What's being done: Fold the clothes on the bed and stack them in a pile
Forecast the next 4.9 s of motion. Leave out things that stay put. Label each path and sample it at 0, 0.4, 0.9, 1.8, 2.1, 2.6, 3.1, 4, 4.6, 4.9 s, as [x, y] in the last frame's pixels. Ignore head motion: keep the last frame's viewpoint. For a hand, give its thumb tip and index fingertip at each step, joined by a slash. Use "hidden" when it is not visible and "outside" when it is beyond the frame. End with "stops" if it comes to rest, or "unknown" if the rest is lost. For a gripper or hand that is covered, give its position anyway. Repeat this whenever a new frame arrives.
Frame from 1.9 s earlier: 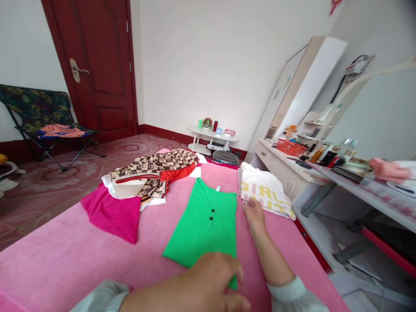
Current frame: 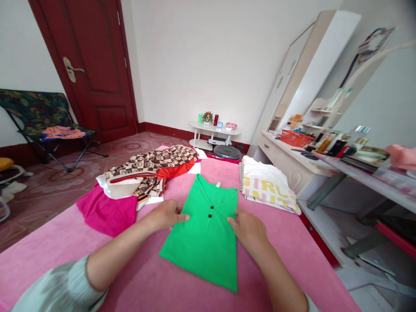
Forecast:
green buttoned shirt: [207, 229] [210, 229] [226, 216] [254, 178] [260, 171] [263, 180] stops
brown checkered top with red side: [152, 167] [152, 167] [152, 167] [152, 167] [152, 167] [152, 167] [152, 167] [151, 163] [174, 185] [215, 192]
left hand: [188, 217]/[180, 220] [200, 224]/[200, 220] [239, 243]/[240, 248] [211, 203]/[213, 197] [212, 203]/[213, 196] [212, 203]/[213, 196] [209, 205]/[213, 197] [159, 171]/[158, 171] [202, 183]/[208, 181] [182, 185]/[183, 175]
right hand: [231, 217]/[236, 216] [220, 222]/[225, 207] [222, 214]/[222, 213] unknown

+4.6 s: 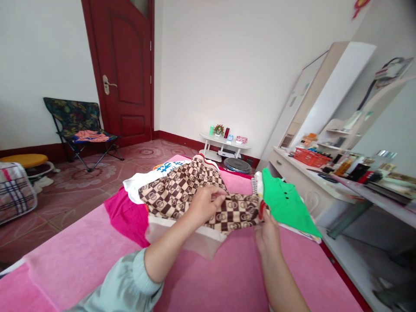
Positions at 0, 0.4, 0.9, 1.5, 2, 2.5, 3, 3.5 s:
brown checkered top with red side: [194, 196] [231, 208] [231, 222] [215, 264] [218, 236] [214, 243] [219, 216] [217, 226]
left hand: [222, 198]/[227, 195] [200, 196]/[200, 186] [240, 279]/[251, 277] [222, 215]/[229, 203] [203, 180]/[198, 178] [205, 201]/[203, 196] [197, 176]/[195, 167] [209, 223]/[207, 217]
right hand: [262, 206]/[259, 204] [265, 207]/[275, 205] unknown

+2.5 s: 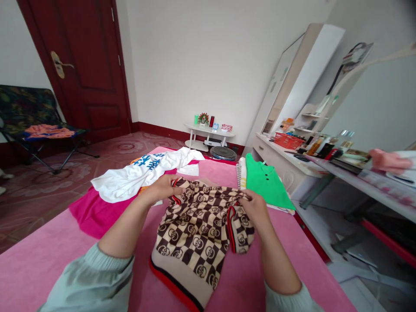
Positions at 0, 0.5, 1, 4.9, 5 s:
brown checkered top with red side: [198, 230] [202, 203] [202, 214] [204, 236] [202, 232]
left hand: [187, 191]/[186, 186] [176, 166]/[174, 157] [193, 212]/[192, 206] [115, 286]/[135, 287] [158, 259]/[177, 240]
right hand: [239, 199]/[234, 194] [246, 189]/[252, 174] [212, 222]/[219, 223] unknown

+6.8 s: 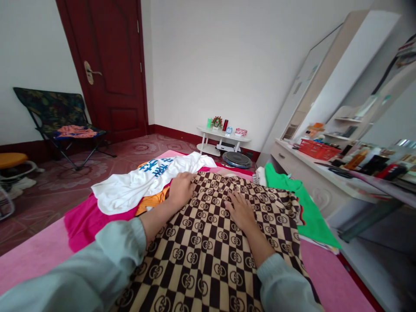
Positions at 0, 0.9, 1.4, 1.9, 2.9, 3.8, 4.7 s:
brown checkered top with red side: [211, 243] [223, 242] [222, 244] [214, 250] [212, 233] [207, 239] [203, 241]
left hand: [193, 185]/[197, 178] [211, 238]/[219, 233] [210, 236]/[216, 227] [186, 197]/[190, 198] [206, 215]/[206, 202] [202, 210]/[203, 199] [170, 157]/[166, 156]
right hand: [227, 201]/[229, 192] [237, 184]/[234, 181] [222, 184]/[224, 189] [244, 190]/[248, 190] unknown

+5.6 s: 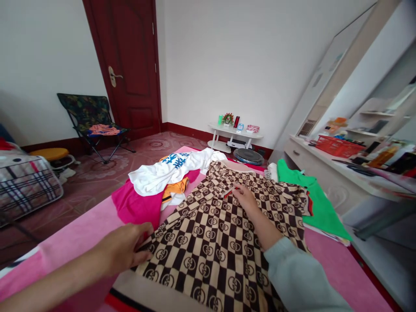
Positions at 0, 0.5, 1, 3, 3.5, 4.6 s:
brown checkered top with red side: [224, 238] [229, 240] [236, 225] [236, 219] [234, 220] [246, 243]
left hand: [150, 250]/[147, 244] [180, 245]/[175, 250] [238, 305]/outside [214, 194]/[216, 185] [216, 194]/[218, 191] [211, 196]/[213, 189]
right hand: [232, 189]/[232, 184] [236, 169]/[236, 168] [242, 190]/[243, 183] [240, 176]/[243, 174] [236, 173]/[236, 169] [235, 309]/[209, 305]

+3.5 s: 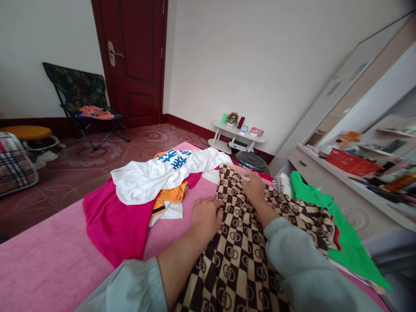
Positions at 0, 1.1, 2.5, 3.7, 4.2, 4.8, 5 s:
brown checkered top with red side: [240, 243] [269, 298] [275, 282] [266, 277] [254, 295] [243, 286] [240, 272]
left hand: [221, 208]/[224, 204] [216, 212]/[218, 201] [227, 204]/[234, 200] [253, 232]/[253, 210] [248, 225]/[251, 219] [237, 202]/[238, 198] [238, 207]/[240, 209]
right hand: [244, 182]/[244, 176] outside outside unknown

